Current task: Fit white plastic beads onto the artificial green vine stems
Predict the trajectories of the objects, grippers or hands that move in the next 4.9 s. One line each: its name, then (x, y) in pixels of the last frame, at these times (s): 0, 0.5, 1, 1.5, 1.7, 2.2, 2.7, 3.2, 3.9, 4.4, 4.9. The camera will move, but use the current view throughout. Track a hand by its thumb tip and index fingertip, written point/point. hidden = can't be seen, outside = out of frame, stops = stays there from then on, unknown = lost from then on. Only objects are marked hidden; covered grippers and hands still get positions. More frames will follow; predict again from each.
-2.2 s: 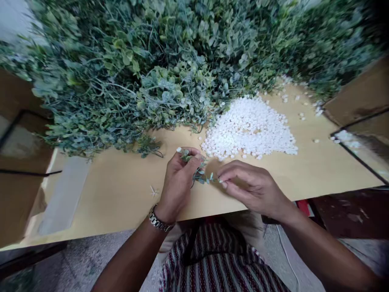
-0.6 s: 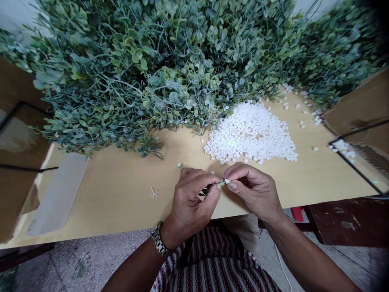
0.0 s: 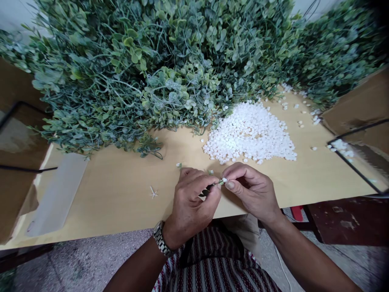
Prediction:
green vine sprig: (211, 187) (211, 186) (210, 185) (182, 173) (182, 173) (183, 173) (187, 174) stops
white plastic bead: (225, 180) (225, 180) (223, 180) (223, 182) (223, 183) (223, 183) (228, 190) (228, 189) (225, 188) stops
left hand: (217, 185)/(224, 187) (216, 185)/(223, 187) (216, 185)/(221, 192) (217, 185)/(224, 193) (216, 185)/(224, 192) (218, 185)/(224, 192) (221, 191)/(230, 196) (221, 190)/(230, 199) (220, 190)/(228, 190) (222, 189)/(230, 191) (220, 190)/(230, 195)
right hand: (226, 183)/(228, 184) (225, 183)/(227, 185) (224, 185)/(224, 186) (224, 186)/(224, 187) (223, 186)/(224, 187) (226, 187)/(224, 186) (229, 191)/(227, 186) (228, 190)/(229, 187) (224, 189)/(226, 184) stops

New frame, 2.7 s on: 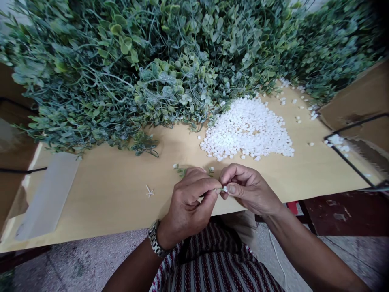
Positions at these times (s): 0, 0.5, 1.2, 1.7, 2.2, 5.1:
green vine sprig: (145, 144) (145, 144) (145, 144) (145, 144) (145, 144) (182, 175)
left hand: (219, 189)/(228, 194) (218, 188)/(227, 197) (217, 188)/(225, 188) (219, 187)/(227, 189) (217, 188)/(227, 193) (164, 174)/(174, 166)
right hand: (226, 188)/(224, 183) (225, 188)/(226, 185) (221, 187)/(223, 182) (221, 183)/(221, 183) (221, 186)/(221, 186) (246, 175)/(239, 178)

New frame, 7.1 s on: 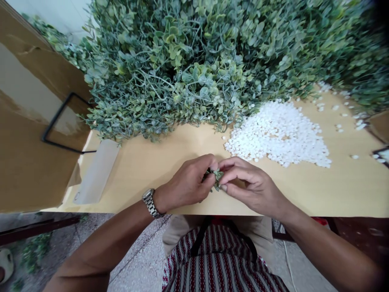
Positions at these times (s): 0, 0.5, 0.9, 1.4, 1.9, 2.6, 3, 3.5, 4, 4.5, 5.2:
green vine sprig: (216, 178) (212, 183) (224, 188) (224, 188) (227, 184) (227, 186) (227, 186) (227, 188) (226, 186) (216, 185) (213, 184)
white plastic bead: (248, 181) (245, 179) (242, 176) (241, 179) (239, 179) (240, 181) (240, 180) (238, 181) (235, 178) (223, 165) (212, 171)
left hand: (210, 175)/(216, 177) (219, 172)/(224, 176) (232, 179)/(235, 181) (229, 179)/(236, 184) (231, 179)/(235, 182) (234, 180)/(237, 185) (234, 180)/(236, 183) (234, 179)/(237, 184) (231, 175)/(234, 182) (226, 171)/(224, 168) (236, 182)/(223, 183)
right hand: (225, 186)/(222, 187) (231, 181)/(229, 180) (240, 178)/(240, 175) (241, 180)/(240, 177) (239, 179)/(238, 178) (240, 182)/(239, 180) (241, 181)/(239, 179) (238, 181)/(237, 181) (234, 178)/(234, 178) (255, 166)/(249, 162) (261, 164)/(256, 165)

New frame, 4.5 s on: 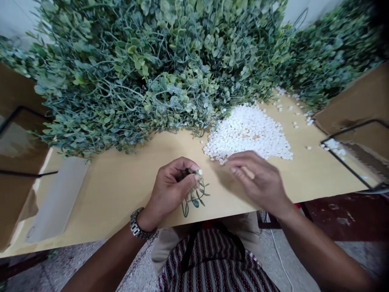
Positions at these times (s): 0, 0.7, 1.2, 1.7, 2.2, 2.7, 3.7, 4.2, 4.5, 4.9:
green vine sprig: (195, 193) (191, 193) (188, 193) (193, 187) (198, 187) (210, 189) (207, 186) (209, 188) stops
white plastic bead: (200, 172) (189, 179) (181, 185) (175, 179) (191, 176) (208, 180) (205, 178) (208, 180) stops
white plastic bead: hidden hidden hidden hidden (231, 184) (224, 189) (221, 187) (222, 193) stops
left hand: (203, 177)/(201, 175) (215, 187)/(203, 189) (200, 203)/(195, 199) (188, 195)/(192, 197) (201, 192)/(203, 189) (210, 196)/(216, 193) (212, 194)/(219, 192) (216, 196)/(224, 198) (215, 196)/(220, 202) (215, 197)/(218, 208)
right hand: (231, 169)/(225, 166) (237, 165)/(234, 166) (240, 168)/(234, 169) (240, 169)/(235, 172) (231, 186)/(229, 183) (227, 187)/(223, 187) (222, 188)/(222, 187) (222, 192)/(225, 191) stops

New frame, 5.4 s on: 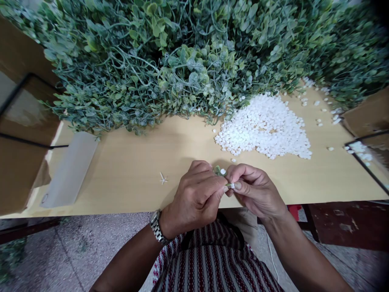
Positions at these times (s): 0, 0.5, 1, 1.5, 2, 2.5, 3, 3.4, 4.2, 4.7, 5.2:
green vine sprig: (220, 174) (219, 172) (219, 172) (204, 172) (207, 178) (203, 174) (202, 163) (197, 168) (192, 167) (179, 158) (180, 158)
white plastic bead: (223, 171) (223, 170) (222, 170) (205, 162) (212, 160) (203, 155) hidden hidden hidden hidden hidden
white plastic bead: (232, 186) (232, 184) (230, 185) (200, 172) (199, 165) (185, 155) hidden hidden hidden hidden hidden
white plastic bead: hidden hidden hidden hidden hidden hidden hidden hidden (236, 174) (226, 183) (224, 186)
left hand: (229, 187)/(228, 200) (227, 186)/(224, 200) (223, 186)/(225, 198) (202, 175)/(209, 176) (200, 169)/(205, 172) (188, 158)/(194, 164) (210, 197)/(226, 180) (209, 182)/(215, 186) (217, 183)/(221, 181) (218, 184)/(228, 188) (216, 187)/(223, 193)
right hand: (233, 185)/(234, 182) (231, 183)/(233, 182) (230, 183)/(231, 182) (251, 172)/(247, 165) (219, 184)/(220, 182) (222, 182)/(218, 177) (218, 183)/(212, 188) (225, 183)/(218, 175) (235, 174)/(235, 174) (227, 182)/(225, 181) (225, 185)/(224, 184)

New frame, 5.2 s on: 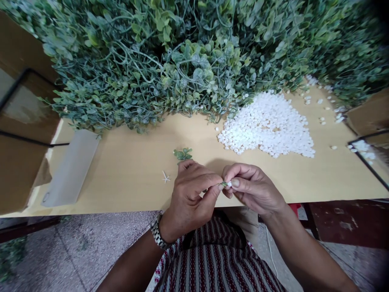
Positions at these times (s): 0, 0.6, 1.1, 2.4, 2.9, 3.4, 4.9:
green vine sprig: (184, 156) (191, 155) (195, 154) hidden hidden hidden hidden
left hand: (221, 185)/(228, 191) (219, 186)/(224, 196) (220, 182)/(225, 193) (237, 259)/(242, 262) (137, 66)/(148, 60) (125, 133)/(138, 119) (193, 169)/(207, 157)
right hand: (230, 183)/(229, 182) (227, 184)/(226, 183) (226, 183)/(225, 180) (236, 136)/(230, 126) (246, 144)/(237, 134) (246, 142)/(237, 127) (302, 164)/(292, 147)

